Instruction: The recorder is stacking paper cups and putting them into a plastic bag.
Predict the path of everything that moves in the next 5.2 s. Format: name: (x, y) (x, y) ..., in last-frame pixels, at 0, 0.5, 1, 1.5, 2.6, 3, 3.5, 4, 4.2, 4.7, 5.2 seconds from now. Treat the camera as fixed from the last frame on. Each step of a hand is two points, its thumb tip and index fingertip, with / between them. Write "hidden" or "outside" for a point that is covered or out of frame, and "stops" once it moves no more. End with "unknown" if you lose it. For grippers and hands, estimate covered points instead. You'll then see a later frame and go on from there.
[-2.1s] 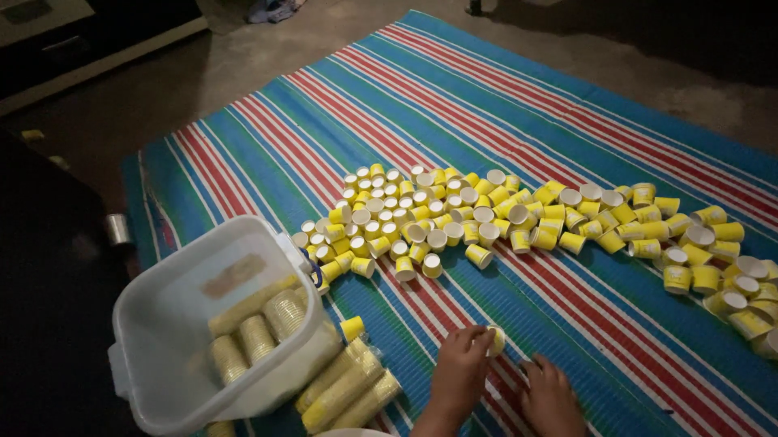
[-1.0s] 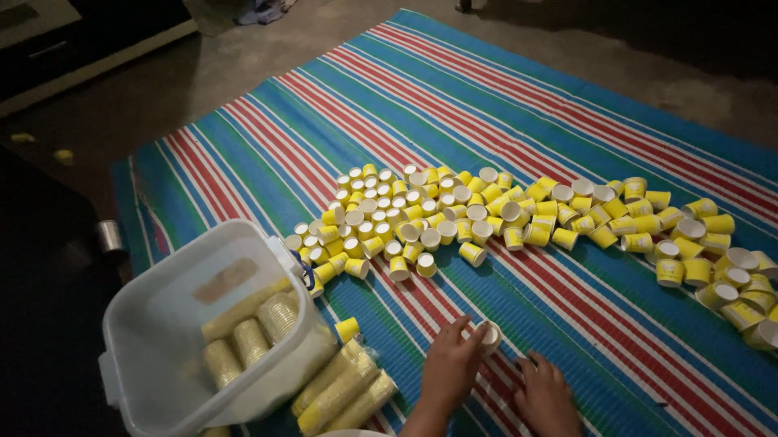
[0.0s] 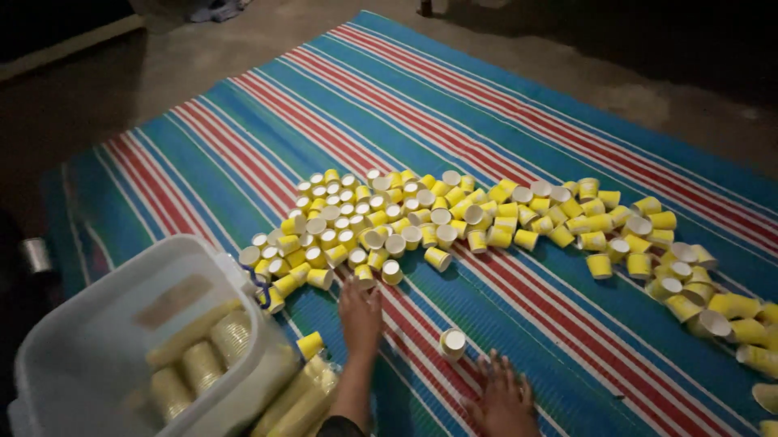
yellow paper cup: (363, 276) (366, 275) (387, 285) (473, 344) hidden hidden hidden hidden hidden hidden hidden
yellow paper cup: (357, 257) (357, 257) (357, 257) (357, 257) (357, 257) (357, 257) (362, 264) (368, 271) (397, 296) (443, 329) (457, 329)
left hand: (377, 291)/(351, 276) (373, 281)/(356, 273) (390, 293)/(378, 286) (467, 351)/(457, 325) (440, 341)/(423, 302) (377, 293)/(360, 268) (367, 268)/(358, 249) (382, 275)/(364, 254) (411, 306)/(389, 288) (453, 343)/(439, 313) (469, 340)/(457, 311)

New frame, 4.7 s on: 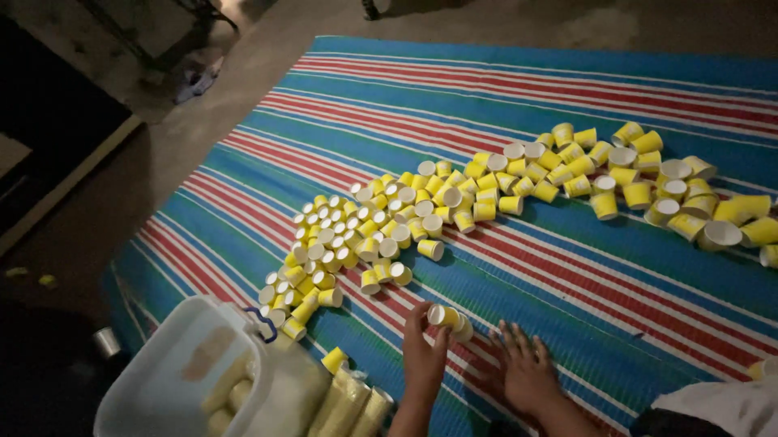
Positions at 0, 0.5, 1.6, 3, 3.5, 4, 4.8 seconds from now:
yellow paper cup: (370, 282) (370, 282) (370, 282) (445, 311) (451, 311) hidden hidden
yellow paper cup: (331, 297) (331, 297) (331, 297) (331, 297) (331, 297) (331, 297) (342, 279)
left hand: (449, 328)/(429, 303) (457, 321)/(439, 297) (439, 306)/(425, 289) (454, 320)/(437, 298) (458, 321)/(444, 298) (397, 299)/(383, 290) (352, 279)/(333, 281)
right hand: (499, 366)/(497, 329) (490, 363)/(496, 328) (482, 366)/(494, 327) (479, 360)/(495, 324) (478, 361)/(493, 323) (479, 368)/(493, 327) (484, 365)/(497, 322)

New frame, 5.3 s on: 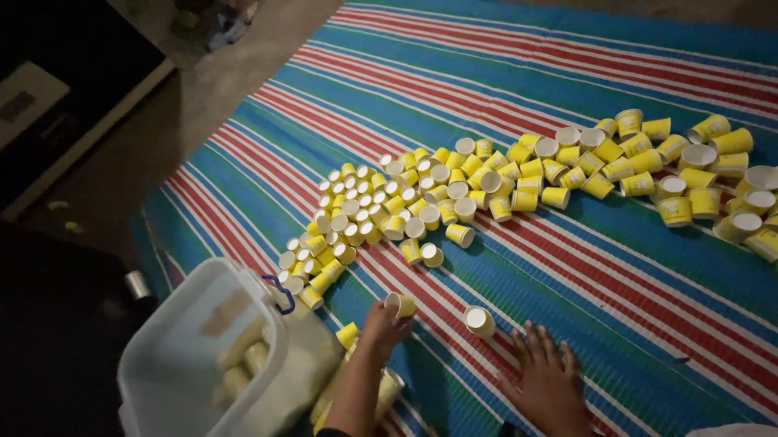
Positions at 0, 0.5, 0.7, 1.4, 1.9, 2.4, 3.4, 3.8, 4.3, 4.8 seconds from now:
yellow paper cup: (400, 306) (417, 340) (425, 336) (466, 300) (486, 312) hidden hidden hidden hidden hidden
yellow paper cup: (411, 251) (411, 251) (411, 251) (411, 251) (411, 251) (411, 251) (423, 237) (426, 240) (426, 240) (451, 241)
left hand: (395, 301)/(399, 299) (400, 333)/(405, 327) (409, 324)/(415, 323) (477, 309)/(450, 281) (494, 323)/(482, 292) (464, 299)/(442, 279) (427, 247)/(420, 251) (414, 246)/(396, 242) (409, 262)/(402, 261) (447, 253)/(428, 245)
right hand: (499, 376)/(520, 333) (501, 374)/(519, 331) (501, 377)/(521, 331) (503, 369)/(521, 326) (523, 365)/(522, 326) (508, 370)/(526, 332) (505, 374)/(522, 333) (508, 377)/(528, 336) (505, 376)/(524, 336) (500, 363)/(517, 319)

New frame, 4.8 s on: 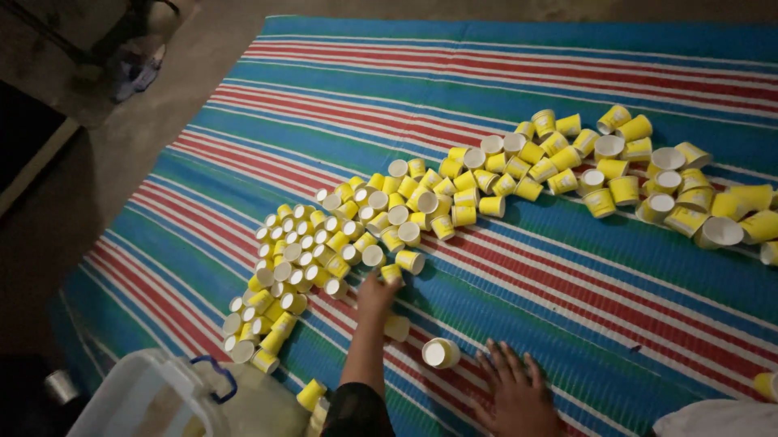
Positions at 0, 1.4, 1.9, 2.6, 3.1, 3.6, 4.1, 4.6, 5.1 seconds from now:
yellow paper cup: (396, 328) (377, 339) (381, 356) (413, 368) hidden hidden hidden hidden hidden
yellow paper cup: (391, 276) (288, 368) (288, 368) (288, 368) (288, 368) (348, 338) outside outside (409, 428)
left hand: (399, 279)/(379, 274) (395, 354)/(394, 323) (398, 343)/(378, 335) (440, 358)/(425, 330) (367, 323)/(342, 311) (396, 325)/(376, 304) (405, 348)/(396, 314) (435, 370)/(426, 334) (439, 377)/(432, 339)

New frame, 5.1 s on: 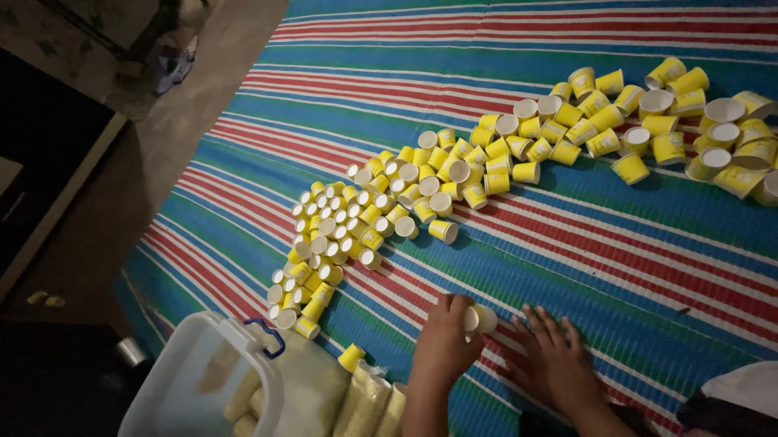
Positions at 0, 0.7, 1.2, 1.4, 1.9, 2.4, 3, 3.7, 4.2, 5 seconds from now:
stack of yellow paper cups: (481, 319) (460, 298) (464, 307) (458, 311) (476, 394) (488, 383) stops
left hand: (478, 339)/(470, 303) (457, 296)/(444, 279) (440, 292)/(463, 289) (432, 293)/(463, 290) (437, 374)/(470, 372) (451, 367)/(482, 356) (449, 366)/(487, 363) (449, 367)/(482, 359) (453, 364)/(484, 358) (459, 365)/(484, 354)
right hand: (507, 366)/(520, 319) (509, 366)/(519, 320) (503, 362)/(513, 315) (513, 372)/(520, 322) (526, 368)/(529, 328) outside/(535, 426) (531, 435)/(528, 418) (530, 435)/(525, 413) (531, 435)/(524, 410) (531, 436)/(519, 407)

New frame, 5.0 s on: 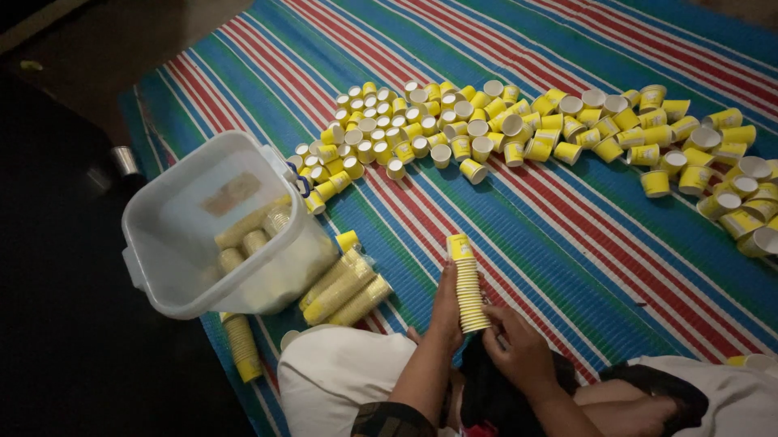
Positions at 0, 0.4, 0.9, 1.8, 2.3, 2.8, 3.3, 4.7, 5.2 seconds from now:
left hand: (449, 263)/(471, 265) (449, 263)/(470, 262) (452, 262)/(473, 265) (454, 262)/(471, 263) (456, 263)/(474, 264) (457, 264)/(473, 262) (460, 264)/(475, 262) (466, 268)/(476, 260) (469, 267)/(479, 260)
right hand: (486, 330)/(487, 307) (488, 331)/(488, 305) (487, 332)/(487, 303) (486, 333)/(488, 299) (487, 332)/(486, 295) (485, 335)/(487, 294) (489, 337)/(489, 292) (489, 338)/(494, 286) (488, 334)/(495, 285)

